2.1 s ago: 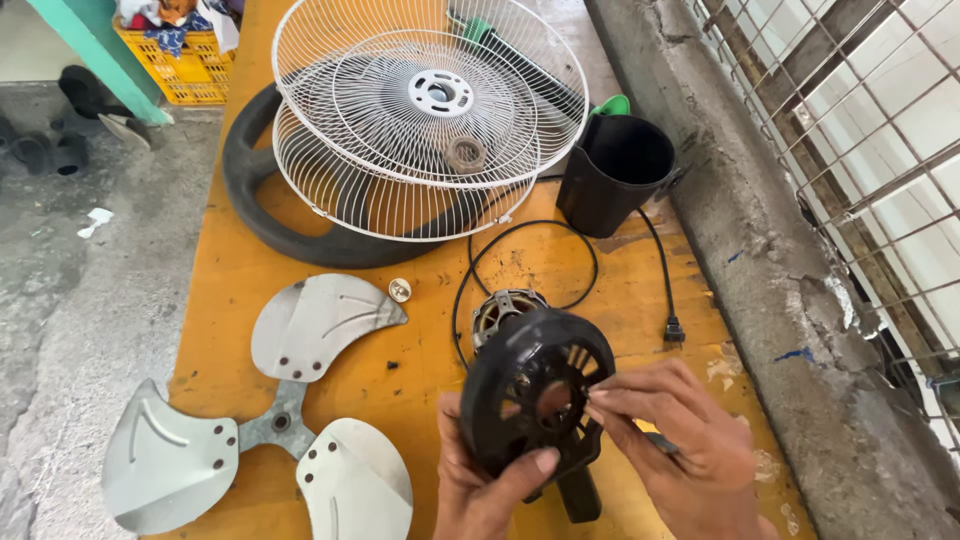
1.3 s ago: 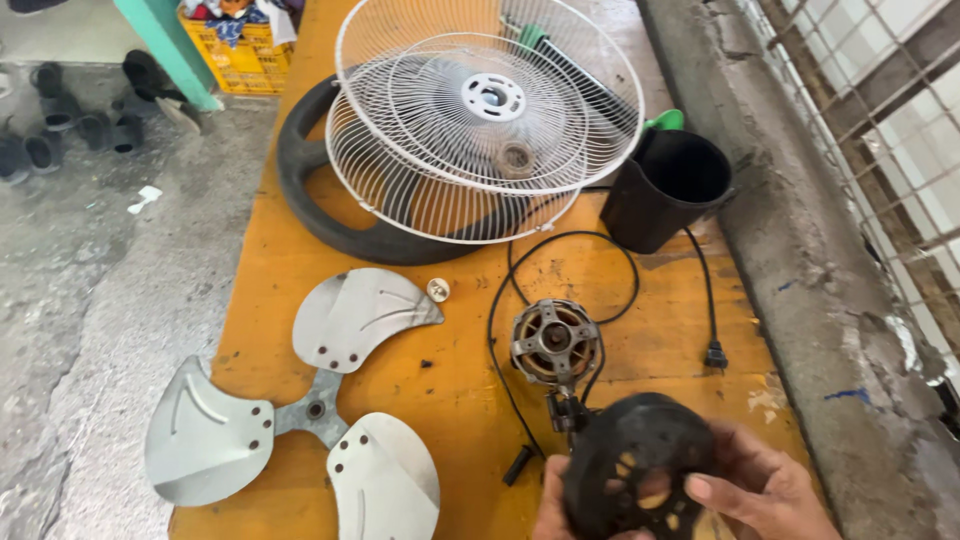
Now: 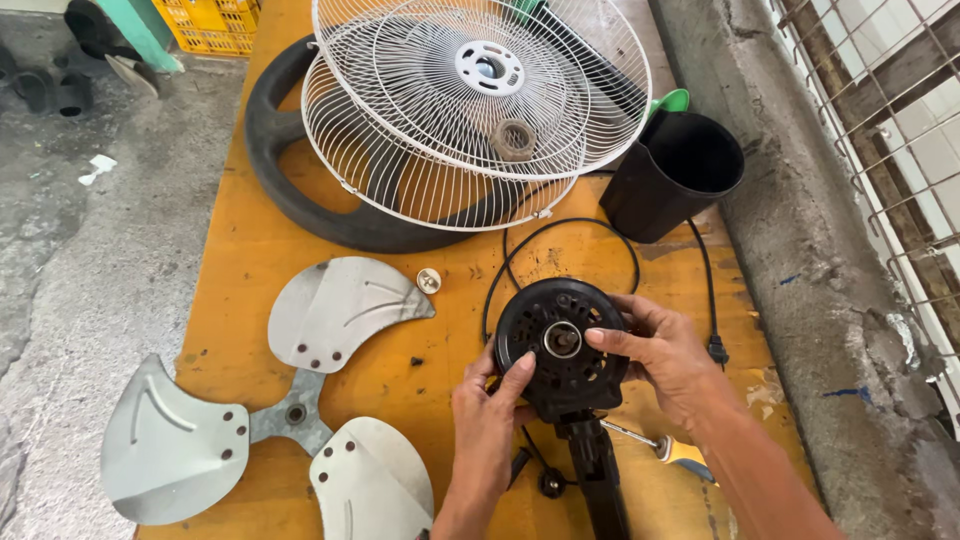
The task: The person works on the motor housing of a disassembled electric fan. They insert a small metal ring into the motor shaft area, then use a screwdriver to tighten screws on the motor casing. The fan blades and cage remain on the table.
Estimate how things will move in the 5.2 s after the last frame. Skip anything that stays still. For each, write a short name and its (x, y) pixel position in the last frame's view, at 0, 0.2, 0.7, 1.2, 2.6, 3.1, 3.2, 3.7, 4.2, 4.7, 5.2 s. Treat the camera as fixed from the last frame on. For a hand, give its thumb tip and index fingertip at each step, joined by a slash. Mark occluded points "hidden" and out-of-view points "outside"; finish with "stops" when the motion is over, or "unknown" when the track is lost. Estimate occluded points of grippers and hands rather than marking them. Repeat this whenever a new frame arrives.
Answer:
left hand: (527, 355)/(521, 336) (531, 351)/(513, 328) (533, 357)/(517, 320) (535, 361)/(519, 324) (580, 384)/(539, 329) stops
right hand: (593, 336)/(593, 307) (596, 334)/(596, 309) (596, 348)/(590, 327) (595, 345)/(597, 326) (601, 348)/(597, 330) (599, 348)/(603, 330) (597, 348)/(605, 331) (601, 350)/(596, 330) (599, 353)/(593, 332) (598, 343)/(603, 325) (594, 349)/(591, 328)

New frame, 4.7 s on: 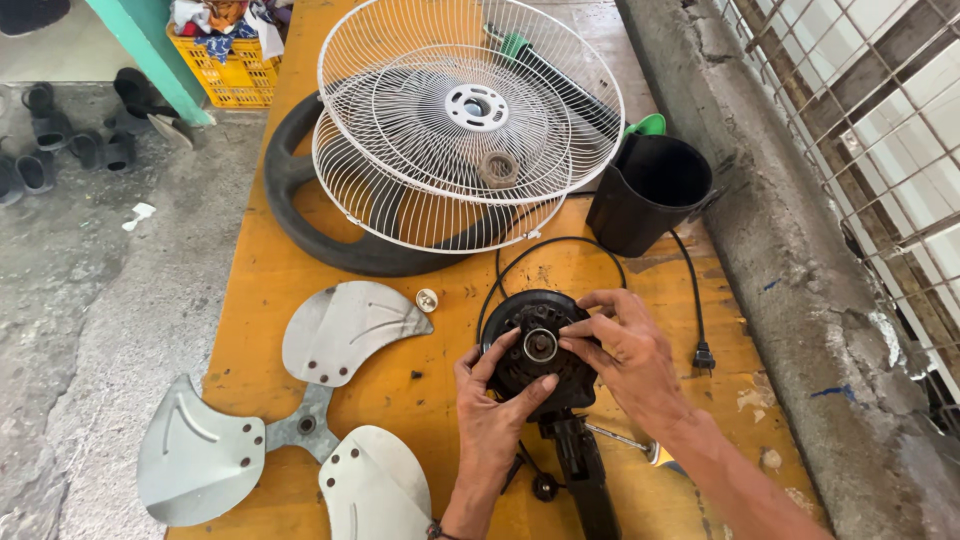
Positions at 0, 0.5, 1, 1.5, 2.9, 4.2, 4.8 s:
left hand: (554, 381)/(519, 335) (554, 380)/(518, 334) (554, 380)/(518, 334) (532, 377)/(502, 332) (529, 381)/(495, 332) (525, 378)/(486, 330) (527, 380)/(486, 331)

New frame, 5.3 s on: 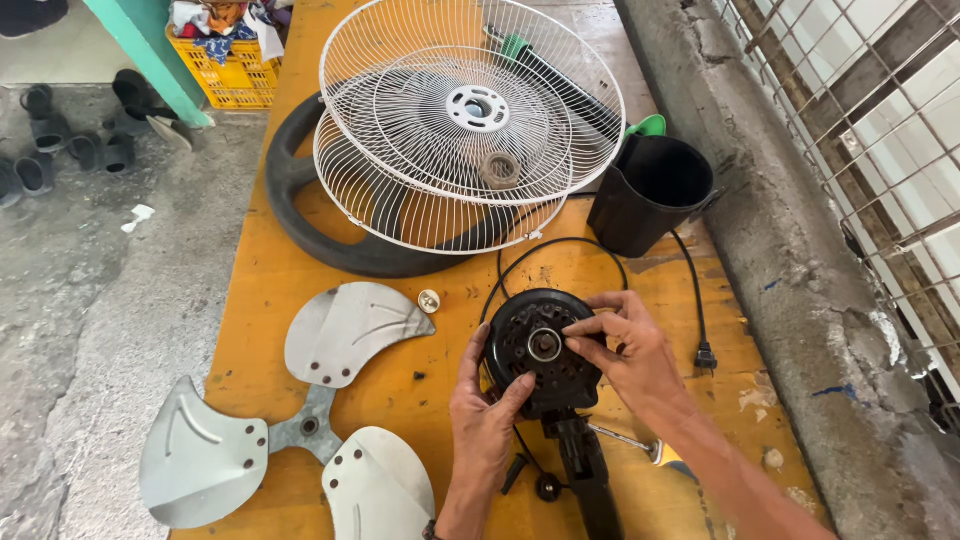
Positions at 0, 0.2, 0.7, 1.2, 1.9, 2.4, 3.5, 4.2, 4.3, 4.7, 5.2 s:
small dark screw: hidden hidden hidden hidden hidden hidden (470, 350) (460, 350) (456, 351) (496, 354) (526, 345)
left hand: (533, 375)/(490, 326) (533, 377)/(490, 327) (533, 375)/(490, 325) (535, 376)/(491, 326) (533, 376)/(490, 326) (531, 378)/(489, 327) (470, 358)/(472, 345) (461, 350)/(463, 349) (456, 354)/(459, 349) (493, 365)/(497, 356) (526, 358)/(517, 342)
right hand: (573, 346)/(571, 329) (570, 345)/(575, 330) (571, 344)/(579, 332) (573, 345)/(572, 327) (575, 349)/(569, 332) (573, 351)/(570, 325) (573, 348)/(571, 330) (572, 341)/(572, 327) (573, 341)/(578, 330) (623, 362)/(623, 330) (629, 395)/(629, 374)

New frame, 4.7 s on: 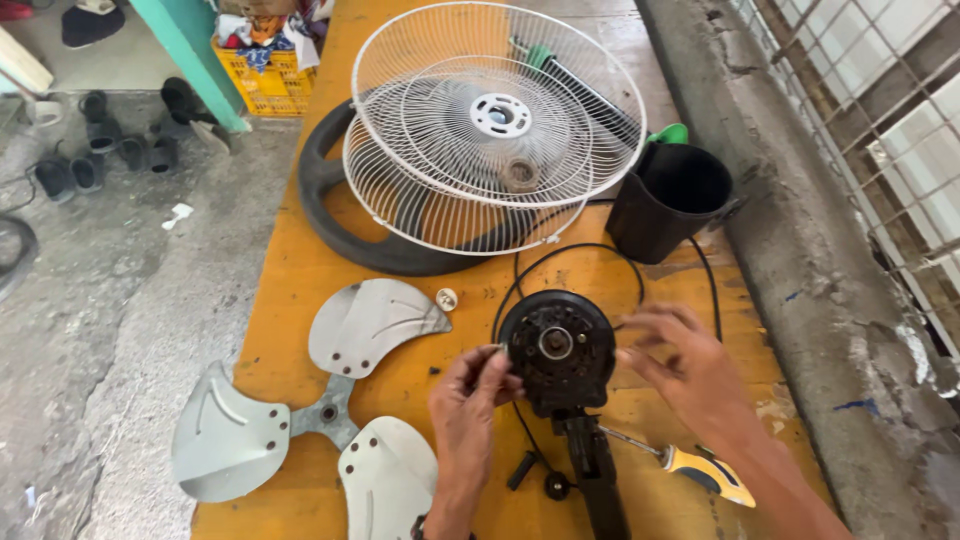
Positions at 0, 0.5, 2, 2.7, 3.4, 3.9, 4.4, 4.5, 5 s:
small dark screw: (502, 348) (531, 340) (529, 344) (545, 403) (558, 422) (572, 328) hidden hidden hidden
left hand: (499, 358)/(504, 350) (531, 353)/(523, 338) (529, 357)/(523, 341) (527, 400)/(527, 395) (526, 403)/(519, 393) (534, 358)/(516, 335) (538, 351)/(518, 330) stops
right hand: (626, 360)/(627, 329) (632, 393)/(633, 373) (577, 352)/(583, 334) (570, 417)/(566, 390) (568, 431)/(568, 420) (584, 340)/(582, 323) (551, 347)/(546, 336) stops

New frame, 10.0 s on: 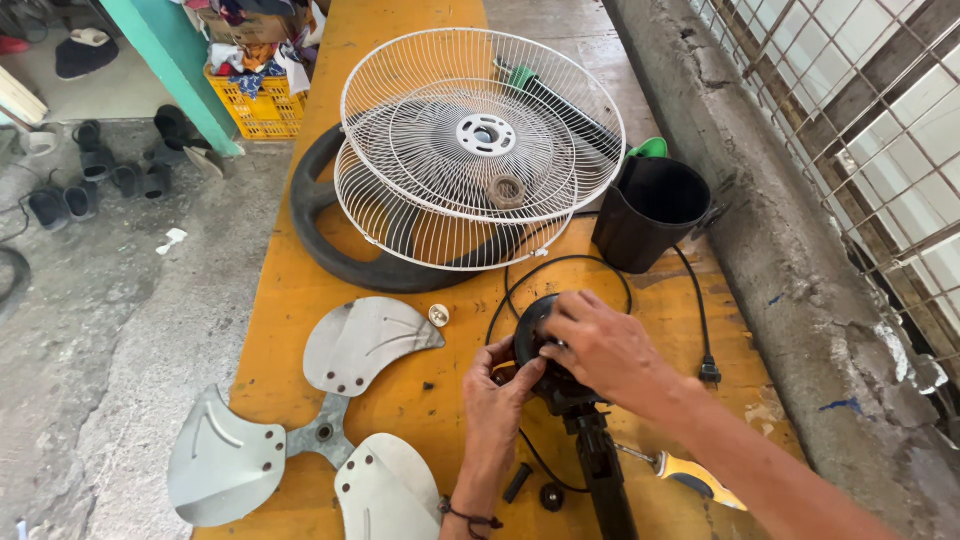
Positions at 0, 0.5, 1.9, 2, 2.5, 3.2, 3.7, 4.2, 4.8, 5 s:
round black plastic motor cover: (555, 351) (586, 351) (555, 360) stops
yellow and black screwdriver: (687, 474) (682, 479) (671, 317) (670, 318) (671, 319) (678, 317) (657, 334) (668, 330) stops
left hand: (539, 361)/(521, 340) (555, 363)/(538, 312) (586, 381)/(547, 334) stops
right hand: (545, 355)/(550, 332) (704, 516)/(697, 460) (659, 320)/(669, 271) (660, 322)/(669, 274) (659, 323)/(665, 275) (668, 320)/(675, 275) (618, 351)/(615, 290) (663, 331)/(683, 289) (647, 312)/(682, 287) (664, 297)/(682, 280)

